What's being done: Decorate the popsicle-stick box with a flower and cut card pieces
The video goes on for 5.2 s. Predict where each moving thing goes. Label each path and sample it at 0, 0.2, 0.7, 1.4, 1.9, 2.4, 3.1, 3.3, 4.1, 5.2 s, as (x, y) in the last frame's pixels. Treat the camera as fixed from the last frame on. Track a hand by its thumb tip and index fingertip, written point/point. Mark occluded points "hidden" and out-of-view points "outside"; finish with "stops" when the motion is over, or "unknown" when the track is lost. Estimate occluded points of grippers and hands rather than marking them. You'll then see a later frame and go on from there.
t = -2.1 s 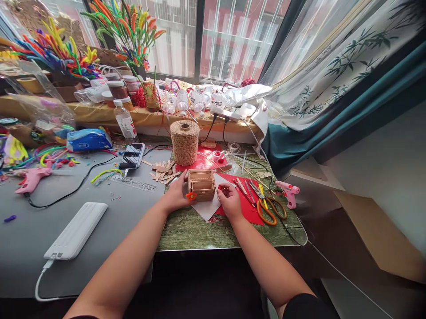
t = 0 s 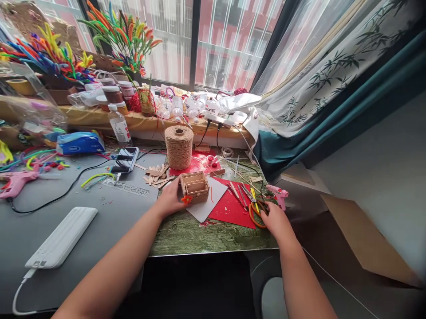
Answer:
orange-handled scissors: (257, 209) (256, 207) (256, 206) (259, 207) (265, 210) (234, 229) (225, 248) (224, 253) (219, 263) (210, 258)
flat wooden popsicle stick: hidden hidden hidden (165, 182) (165, 186) (167, 189) (208, 208) (211, 224) (213, 227) (202, 229)
right hand: (262, 210)/(263, 203) (257, 208)/(262, 202) (257, 208)/(261, 203) (258, 209)/(264, 204) (259, 208)/(260, 207) (224, 231)/(229, 224) (223, 251)/(214, 250) (221, 256)/(209, 258) (214, 253)/(206, 268) (202, 247)/(200, 268)

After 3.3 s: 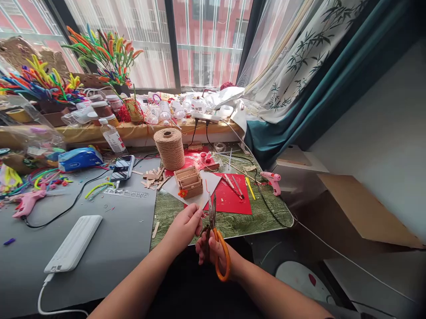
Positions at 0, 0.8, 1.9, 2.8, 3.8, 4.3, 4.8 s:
orange-handled scissors: (214, 237) (212, 247) (205, 245) stops
flat wooden popsicle stick: (202, 213) (206, 216) (198, 220) (184, 215) (189, 218) stops
left hand: (203, 209)/(202, 218) (208, 221)/(205, 230) (197, 225)/(197, 231) (186, 218)/(185, 225) (186, 215)/(183, 219) (189, 220)/(184, 219) (189, 213)/(185, 220)
right hand: (211, 239)/(203, 244) (207, 239)/(204, 254) (198, 236)/(198, 255) (203, 234)/(196, 253) (201, 248)/(200, 260) (199, 246)/(201, 260) (197, 247)/(201, 261)

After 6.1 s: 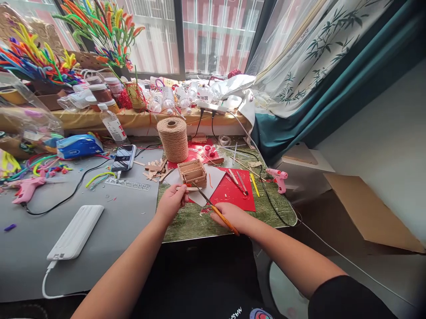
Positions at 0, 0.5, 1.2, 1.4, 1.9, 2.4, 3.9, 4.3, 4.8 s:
orange-handled scissors: (216, 211) (218, 218) (216, 217) (217, 217) (222, 214) (213, 225) (208, 232) stops
flat wooden popsicle stick: (191, 189) (193, 201) (192, 201) (193, 201) (187, 201) (193, 195) (203, 203) (203, 204) (198, 205)
left hand: (187, 186)/(187, 193) (190, 196)/(190, 203) (190, 197)/(190, 202) (191, 198)/(191, 202) (181, 196)/(183, 202) (186, 194)/(185, 199) (203, 207)/(195, 218) (204, 207)/(196, 218) (198, 207)/(191, 217)
right hand: (212, 218)/(219, 220) (216, 229)/(219, 230) (214, 227)/(217, 228) (215, 226)/(219, 226) (218, 219)/(223, 224) (205, 231)/(205, 239) (198, 229)/(201, 242) (198, 236)/(200, 247) (197, 232)/(201, 243)

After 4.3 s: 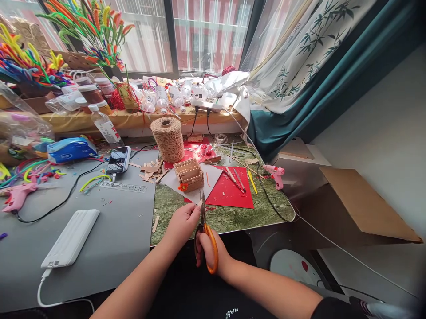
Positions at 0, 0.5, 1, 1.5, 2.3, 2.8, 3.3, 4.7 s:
orange-handled scissors: (204, 232) (204, 230) (221, 228) (211, 234) (211, 233) (211, 233) (211, 234) (210, 229)
flat wooden popsicle stick: (200, 204) (196, 205) (186, 201) (191, 206) (190, 208) (191, 207) stops
left hand: (201, 207)/(193, 218) (196, 207)/(188, 217) (187, 203)/(189, 203) (187, 203)/(184, 207) (187, 201)/(186, 205) (187, 200)/(185, 210) (186, 201)/(186, 212) (186, 201)/(189, 209)
right hand: (196, 236)/(199, 247) (195, 232)/(200, 243) (213, 228)/(213, 241) (200, 242)/(208, 250) (200, 240)/(210, 249) (200, 236)/(208, 247) stops

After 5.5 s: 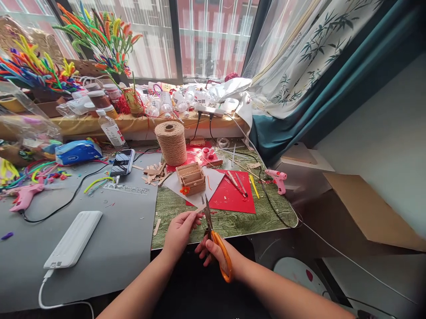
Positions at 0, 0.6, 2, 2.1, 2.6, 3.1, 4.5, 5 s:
flat wooden popsicle stick: (199, 209) (204, 212) (203, 209) (200, 209) (199, 211) (189, 206) (193, 215) (196, 212)
left hand: (196, 213)/(201, 219) (203, 219)/(197, 233) (202, 214)/(196, 224) (199, 214)/(195, 225) (197, 216)/(194, 225) (186, 210)/(182, 220) (189, 217)/(180, 224) (194, 207)/(189, 216)
right hand: (206, 242)/(203, 246) (205, 239)/(203, 245) (205, 228)/(204, 243) (203, 230)/(203, 243) (201, 234)/(202, 246) (202, 227)/(206, 243) (207, 243)/(210, 255) (206, 239)/(210, 252)

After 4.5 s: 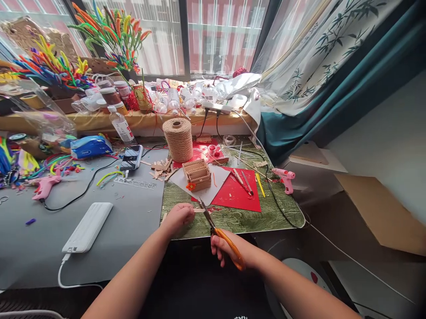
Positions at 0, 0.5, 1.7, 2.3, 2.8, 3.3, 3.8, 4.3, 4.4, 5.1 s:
orange-handled scissors: (217, 232) (217, 230) (214, 234) (221, 229) (212, 231) (211, 232) (209, 232) stops
left hand: (195, 211)/(186, 218) (199, 202)/(195, 211) (198, 203)/(195, 213) (196, 205)/(199, 214) (202, 209)/(199, 220) (203, 215)/(193, 224) (203, 215)/(193, 226) (205, 213)/(196, 219) stops
right hand: (212, 237)/(214, 249) (211, 233)/(214, 246) (205, 234)/(212, 246) (216, 224)/(212, 240) (207, 230)/(203, 246) (201, 232)/(202, 249) (200, 233)/(203, 244) (201, 241)/(202, 248) (201, 240)/(202, 247) (201, 233)/(206, 246)

